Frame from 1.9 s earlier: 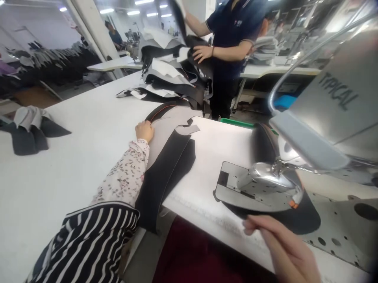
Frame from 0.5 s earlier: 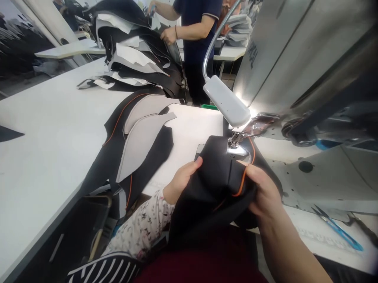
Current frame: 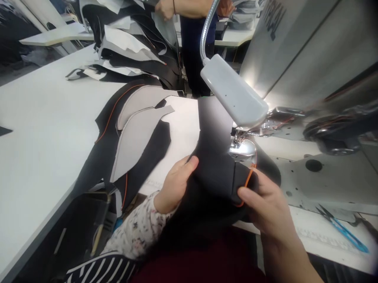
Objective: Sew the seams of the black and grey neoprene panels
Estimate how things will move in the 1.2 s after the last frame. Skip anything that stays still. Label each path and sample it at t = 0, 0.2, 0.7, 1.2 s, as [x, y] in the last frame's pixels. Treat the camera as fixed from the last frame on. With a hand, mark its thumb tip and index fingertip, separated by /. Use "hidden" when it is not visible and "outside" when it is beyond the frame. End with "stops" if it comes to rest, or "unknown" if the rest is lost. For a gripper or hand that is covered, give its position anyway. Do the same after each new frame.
black and grey neoprene panel with orange piping: [213, 185] [213, 188] [221, 189] [221, 187]
left hand: [198, 157]/[208, 156] [199, 154]/[206, 146] [231, 166]/[241, 154] [230, 164]/[240, 153]
right hand: [236, 187]/[232, 173] [235, 169]/[229, 167] [245, 156]/[250, 159] [247, 154]/[250, 149]

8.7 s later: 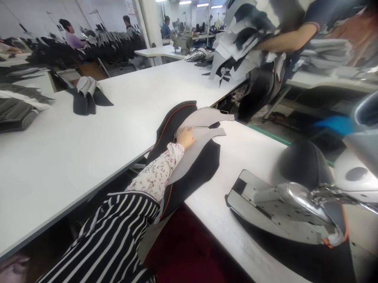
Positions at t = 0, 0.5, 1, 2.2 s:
black and grey neoprene panel with orange piping: [194, 161] [239, 219] outside [283, 245]
left hand: [197, 136]/[194, 131] [217, 171]/[207, 182] outside/[326, 279] [306, 226]/[326, 221]

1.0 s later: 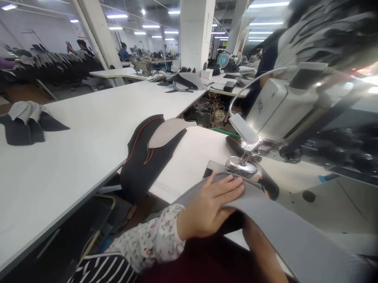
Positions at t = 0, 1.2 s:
black and grey neoprene panel with orange piping: [260, 214] [230, 193]
left hand: [229, 205]/[239, 191] [239, 176]/[246, 169]

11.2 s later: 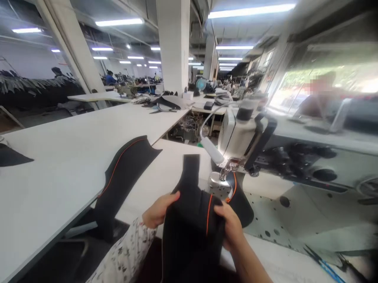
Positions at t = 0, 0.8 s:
black and grey neoprene panel with orange piping: [192, 220] [212, 215]
left hand: [181, 190]/[189, 199] [222, 202]/[225, 190]

